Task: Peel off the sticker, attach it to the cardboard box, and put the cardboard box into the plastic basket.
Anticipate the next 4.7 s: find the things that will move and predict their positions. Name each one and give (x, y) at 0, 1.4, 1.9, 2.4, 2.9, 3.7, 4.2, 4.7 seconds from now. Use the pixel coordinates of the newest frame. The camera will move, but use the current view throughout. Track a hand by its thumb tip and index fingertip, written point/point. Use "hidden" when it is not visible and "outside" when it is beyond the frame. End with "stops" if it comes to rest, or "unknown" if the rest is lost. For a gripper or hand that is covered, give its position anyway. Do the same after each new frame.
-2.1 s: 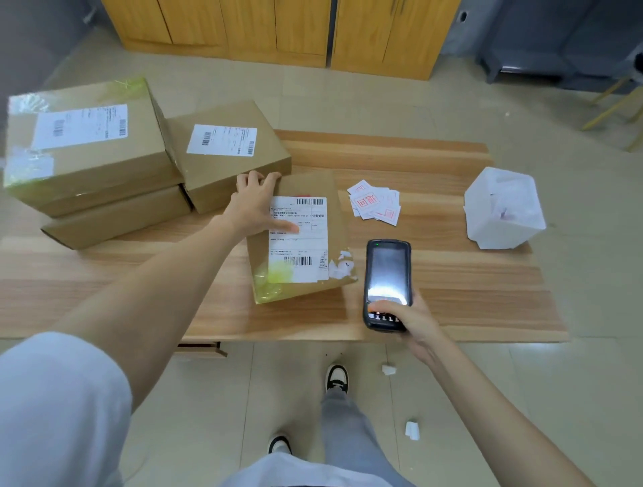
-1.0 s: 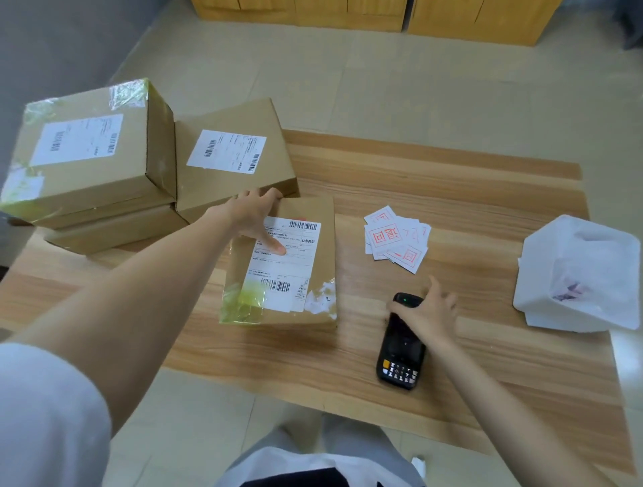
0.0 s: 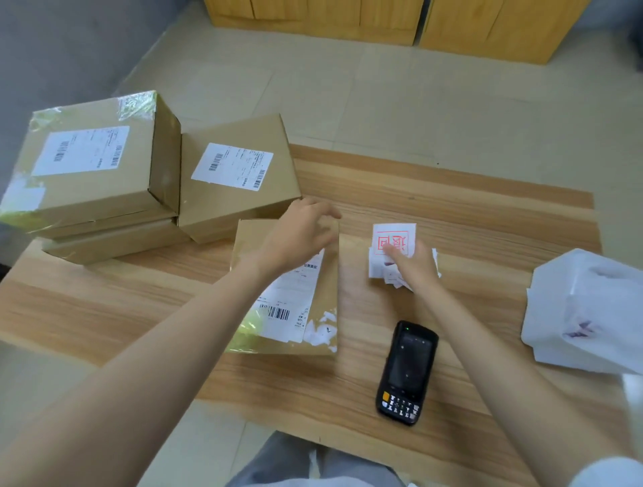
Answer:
white sticker with red characters: (394, 240) (392, 257) (378, 248) (440, 249) (492, 255) (460, 272) (329, 303) (321, 300)
left hand: (340, 230)/(339, 214) (398, 240)/(403, 241) (370, 230)/(377, 244) (429, 232)/(434, 244) (473, 241)/(478, 253) (421, 217)/(434, 248) (344, 310)/(346, 317) (311, 296)/(306, 323)
right hand: (387, 244)/(388, 244) (394, 253)/(385, 246) (375, 247)/(365, 256) (448, 248)/(437, 268) outside/(639, 350) (472, 264)/(473, 281) (341, 292)/(339, 260) (341, 303)/(338, 292)

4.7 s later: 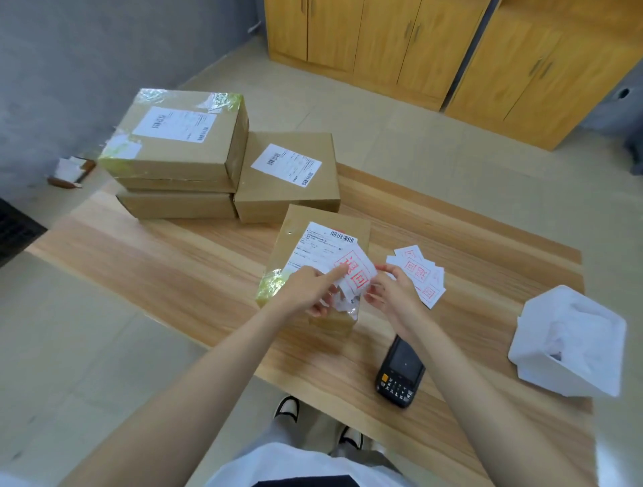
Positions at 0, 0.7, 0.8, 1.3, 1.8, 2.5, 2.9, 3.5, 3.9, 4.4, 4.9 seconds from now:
small cardboard box: (315, 261) (315, 261) (315, 261) (315, 261) (322, 261) (255, 266) (104, 302) outside outside outside outside
white sticker with red characters: (354, 271) (344, 297) (344, 297) (347, 301) (345, 298) (299, 294) (158, 308) outside outside outside outside
left hand: (347, 265)/(337, 289) (327, 293)/(308, 285) (326, 294)/(308, 285) (343, 304)/(347, 282) (329, 307)/(312, 250) (273, 318)/(216, 263) (133, 350)/(49, 315) outside outside outside outside
right hand: (367, 280)/(367, 270) (355, 297)/(362, 266) (356, 298)/(361, 266) (350, 296)/(354, 282) (357, 306)/(350, 293) (285, 314)/(289, 272) (149, 335)/(143, 295) outside outside outside outside

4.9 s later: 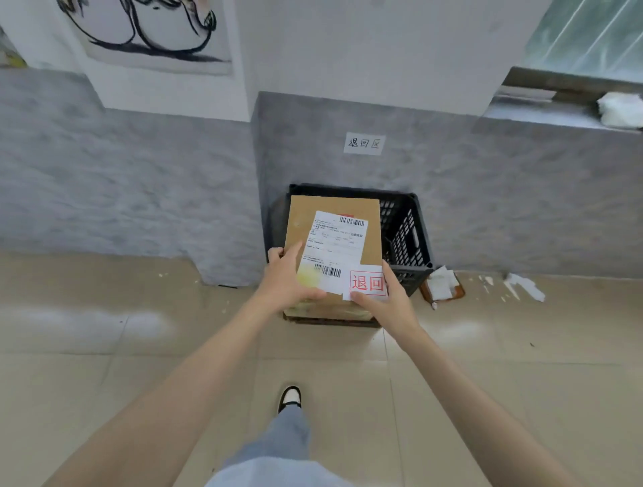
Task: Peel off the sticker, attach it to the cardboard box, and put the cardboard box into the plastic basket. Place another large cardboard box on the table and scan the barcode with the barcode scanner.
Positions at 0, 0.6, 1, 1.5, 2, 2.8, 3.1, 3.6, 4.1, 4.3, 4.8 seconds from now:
small cardboard box: (334, 256) (343, 196) (338, 207) (327, 234) (316, 242) (316, 235) (314, 237) (314, 237) hidden hidden hidden
white sticker with red characters: (368, 283) (364, 213) (352, 226) (340, 252) (331, 257) (331, 246) (333, 252) (333, 252) hidden hidden hidden
left hand: (328, 293)/(306, 240) (332, 215)/(320, 183) (323, 219)/(320, 199) (310, 241)/(309, 228) (301, 249)/(301, 237) (321, 242)/(317, 231) (344, 235)/(351, 227) (404, 302)/(423, 299) outside unknown
right hand: (351, 295)/(363, 263) (355, 217)/(371, 199) (349, 230)/(362, 215) (339, 250)/(347, 239) (331, 252)/(338, 245) (339, 243)/(350, 236) (359, 242)/(370, 236) (431, 352)/(454, 348) outside unknown

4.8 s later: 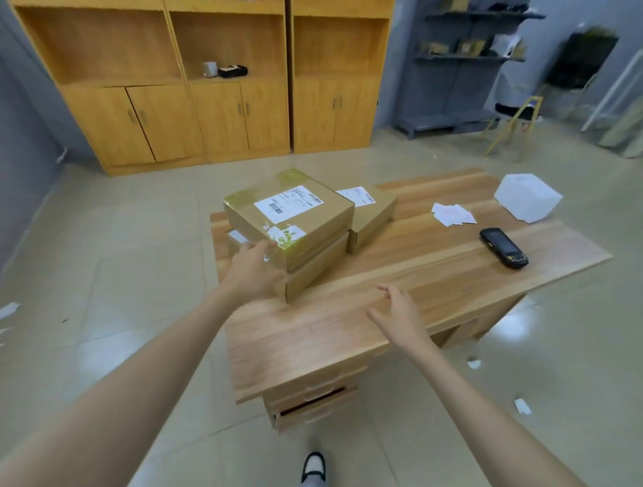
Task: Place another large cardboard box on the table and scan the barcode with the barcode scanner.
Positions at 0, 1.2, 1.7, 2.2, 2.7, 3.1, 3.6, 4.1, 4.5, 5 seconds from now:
large taped cardboard box: (289, 215) (336, 180) (435, 187) (448, 233) (431, 241) (431, 240) (432, 238) (449, 238) stops
black barcode scanner: (503, 248) (503, 248) (503, 248) (503, 248) (503, 248) (499, 249) (504, 239) (519, 230) (520, 267) (524, 280)
left hand: (283, 274)/(275, 244) (321, 188)/(284, 171) (440, 203)/(397, 192) (462, 250)/(417, 239) (444, 259)/(406, 253) (441, 262)/(400, 250) (442, 259)/(400, 231) (460, 273)/(422, 236) (462, 278)/(431, 241) (462, 277)/(430, 240)
right hand: (366, 306)/(377, 284) (349, 194)/(380, 183) (474, 198)/(475, 174) (486, 240)/(476, 217) (474, 233)/(475, 228) (498, 265)/(509, 254) (499, 242)/(497, 244) (524, 237)/(510, 237) (531, 279)/(513, 276) (539, 293)/(519, 286)

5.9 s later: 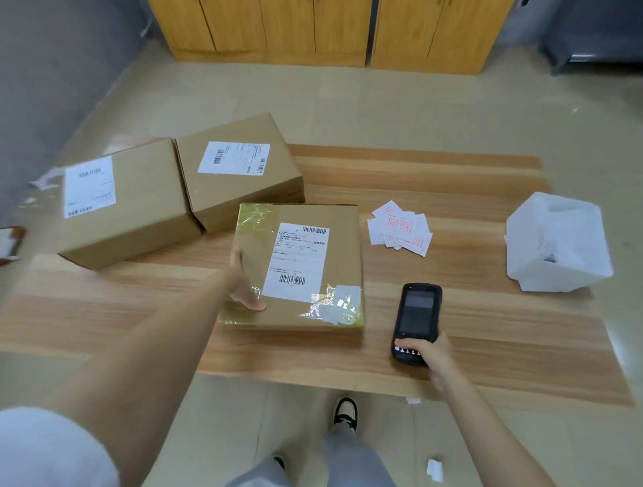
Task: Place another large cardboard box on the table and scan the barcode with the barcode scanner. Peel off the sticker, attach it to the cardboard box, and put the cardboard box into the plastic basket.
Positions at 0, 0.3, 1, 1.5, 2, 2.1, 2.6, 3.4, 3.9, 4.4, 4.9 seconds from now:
white sticker with red characters: (399, 224) (399, 224) (396, 224) (395, 226) (349, 196) (328, 190) (310, 178) (300, 166) (321, 186) (409, 200) (498, 223)
translucent sticker backing paper: hidden hidden hidden hidden hidden hidden hidden hidden hidden (461, 207) (574, 240)
left hand: (265, 306)/(233, 246) (264, 296)/(231, 254) (259, 310)/(229, 254) (259, 311)/(231, 254) (278, 254)/(265, 224) (288, 209)/(287, 186) (296, 191)/(309, 171) (280, 178)/(300, 188) (302, 186)/(307, 197) (376, 190)/(382, 198) (474, 209)/(486, 205)
right hand: (389, 349)/(406, 326) (397, 348)/(417, 336) (389, 231)/(405, 218) (404, 225)/(407, 223) (363, 190)/(361, 197) (344, 191)/(336, 191) (294, 195)/(291, 195) (285, 184)/(280, 191) (311, 191)/(310, 205) (490, 209)/(491, 219) (595, 244)/(585, 249)

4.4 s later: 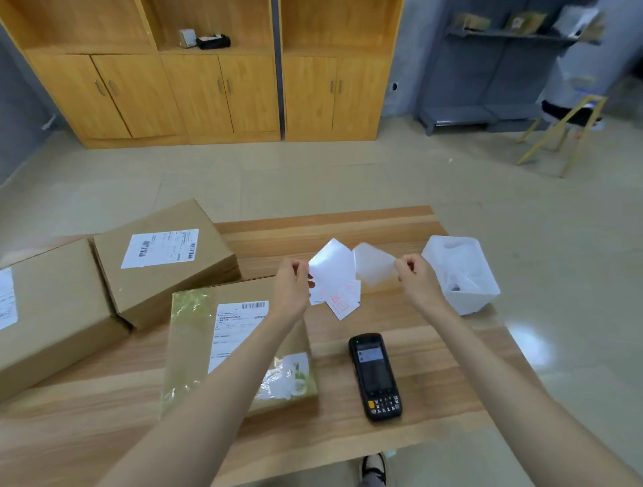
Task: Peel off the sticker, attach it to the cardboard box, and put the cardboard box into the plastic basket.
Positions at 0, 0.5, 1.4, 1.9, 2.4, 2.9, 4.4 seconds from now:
large taped cardboard box: (239, 346) (239, 346) (239, 346) (239, 346) (239, 346) (239, 346) outside
white sticker with red characters: (332, 265) (408, 269) (348, 261) (301, 324) (281, 363) (280, 375) (164, 470)
translucent sticker backing paper: (374, 264) (466, 270) hidden hidden hidden hidden hidden
left hand: (302, 261)/(309, 267) (386, 261)/(394, 256) (329, 274)/(344, 282) (266, 332)/(278, 330) (260, 379)/(258, 382) (262, 377)/(253, 383) outside
right hand: (396, 262)/(398, 270) (480, 271)/(476, 275) (358, 271)/(352, 267) (305, 321)/(303, 318) (294, 372)/(289, 363) (291, 382)/(292, 355) outside/(139, 419)

